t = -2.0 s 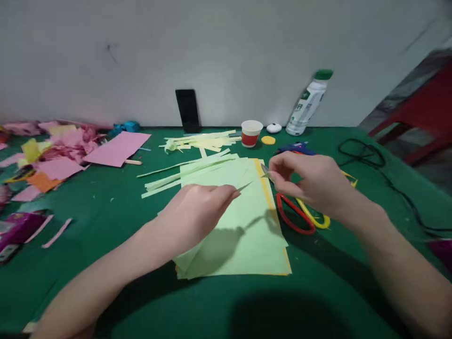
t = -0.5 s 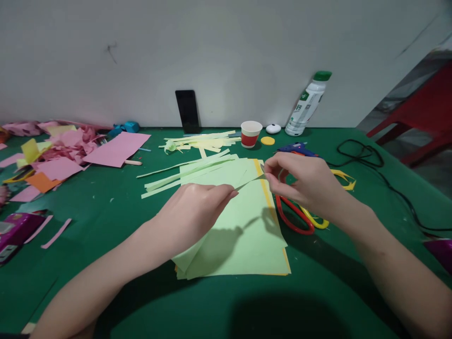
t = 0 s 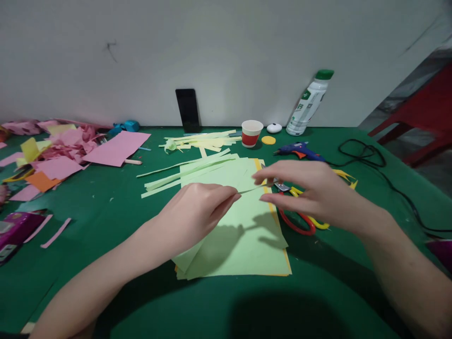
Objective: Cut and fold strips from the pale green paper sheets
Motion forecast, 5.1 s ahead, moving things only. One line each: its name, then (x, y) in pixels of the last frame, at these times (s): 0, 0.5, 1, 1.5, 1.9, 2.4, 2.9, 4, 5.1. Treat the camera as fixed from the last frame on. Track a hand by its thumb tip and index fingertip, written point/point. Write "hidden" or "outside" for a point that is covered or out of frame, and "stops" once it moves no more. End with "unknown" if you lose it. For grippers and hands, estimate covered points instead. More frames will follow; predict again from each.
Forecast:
long folded pale green paper strip: (242, 192) (241, 198) (229, 189) (237, 200) (243, 197) (237, 186) (230, 184) (249, 203) (262, 200)
left hand: (233, 198)/(233, 206) (234, 199)/(240, 205) (222, 190)/(226, 197) (232, 198)/(236, 206) (235, 205)/(242, 198) (220, 183)/(228, 184) (178, 158)/(199, 154) (235, 203)/(231, 214) (235, 196)/(231, 205)
right hand: (263, 191)/(256, 185) (255, 200)/(257, 216) (275, 185)/(275, 197) (249, 199)/(245, 204) (252, 198)/(255, 214) (262, 191)/(271, 207) (271, 188)/(285, 204) (281, 201)/(297, 213) (271, 203)/(290, 220)

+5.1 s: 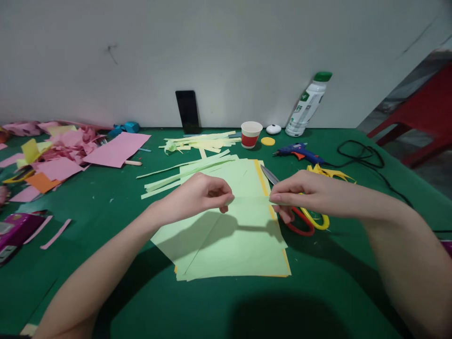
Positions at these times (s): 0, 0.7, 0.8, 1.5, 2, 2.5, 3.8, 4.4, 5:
long folded pale green paper strip: (261, 201) (282, 191) (269, 194) (250, 211) (252, 210) (253, 209) hidden (251, 207) (262, 195)
left hand: (235, 197)/(231, 206) (216, 174)/(214, 182) (227, 176)/(225, 181) (237, 204)/(244, 209) (247, 206)/(251, 203) (241, 209)/(243, 212) (220, 174)/(222, 177) (249, 207)/(251, 211) (228, 188)/(231, 194)
right hand: (270, 204)/(289, 221) (285, 196)/(304, 214) (274, 197)/(293, 214) (257, 210)/(276, 229) (260, 211)/(278, 227) (257, 209)/(272, 229) unknown

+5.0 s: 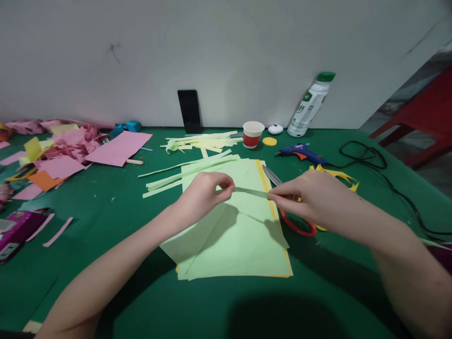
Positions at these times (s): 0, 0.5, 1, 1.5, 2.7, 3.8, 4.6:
long folded pale green paper strip: (264, 195) (272, 192) (267, 188) (293, 233) (245, 204) (200, 189) (227, 172)
left hand: (230, 188)/(233, 194) (220, 170)/(223, 172) (246, 203)/(240, 214) (245, 204)/(236, 222) (235, 202)/(229, 214) (193, 188)/(189, 195) (166, 141)/(169, 149)
right hand: (273, 197)/(288, 214) (280, 196)/(286, 208) (257, 191)/(248, 193) (252, 202)/(250, 207) (262, 207)/(268, 214) (286, 181)/(285, 185) (259, 188)/(264, 199)

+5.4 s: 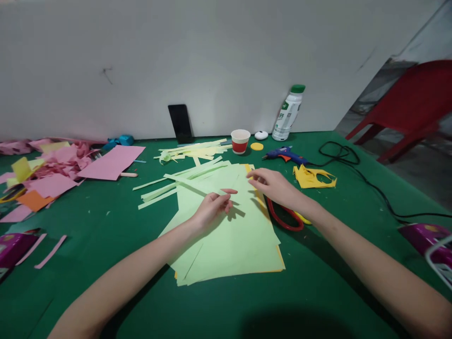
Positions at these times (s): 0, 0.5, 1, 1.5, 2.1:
long folded pale green paper strip: (202, 193) (205, 196) (195, 178) (182, 171) (181, 171)
large scissors with red and yellow handles: (277, 199) (281, 195) (281, 190) (252, 206) (252, 210)
left hand: (233, 194)/(238, 198) (237, 199)/(240, 198) (218, 174)/(221, 178) (205, 165)/(212, 169) (208, 171)/(212, 171)
right hand: (250, 183)/(246, 182) (281, 206)/(278, 190) (284, 215)/(259, 197) (268, 237)/(252, 258) (270, 239)/(245, 255)

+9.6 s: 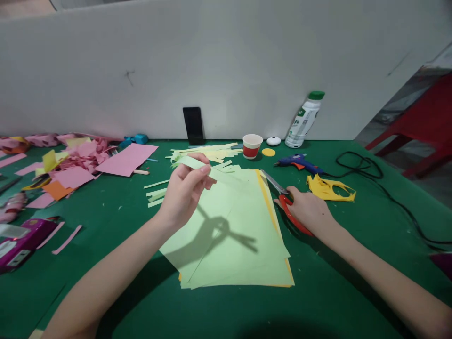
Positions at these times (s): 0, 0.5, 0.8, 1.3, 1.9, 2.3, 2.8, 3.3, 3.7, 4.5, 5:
long folded pale green paper strip: (219, 176) (214, 181) (223, 191) (227, 193) (237, 209) (238, 221) (258, 221) (264, 230) (267, 231) (253, 219) (253, 224)
left hand: (211, 166)/(208, 165) (232, 182)/(233, 179) (238, 192)/(238, 188) (257, 214)/(264, 206) (250, 207)/(241, 205) (250, 203)/(237, 215) (263, 225)/(253, 231) (271, 240)/(268, 244) (271, 248)/(275, 252) (245, 201)/(240, 222) (249, 212)/(239, 245)
right hand: (279, 198)/(287, 195) (260, 204)/(253, 202) (252, 200)/(250, 192) (260, 191)/(258, 189) (262, 186)/(255, 186) (254, 188)/(254, 194) (255, 184)/(263, 190) (261, 177)/(265, 185) (257, 183)/(264, 193) (247, 205)/(266, 217) (251, 212)/(277, 236)

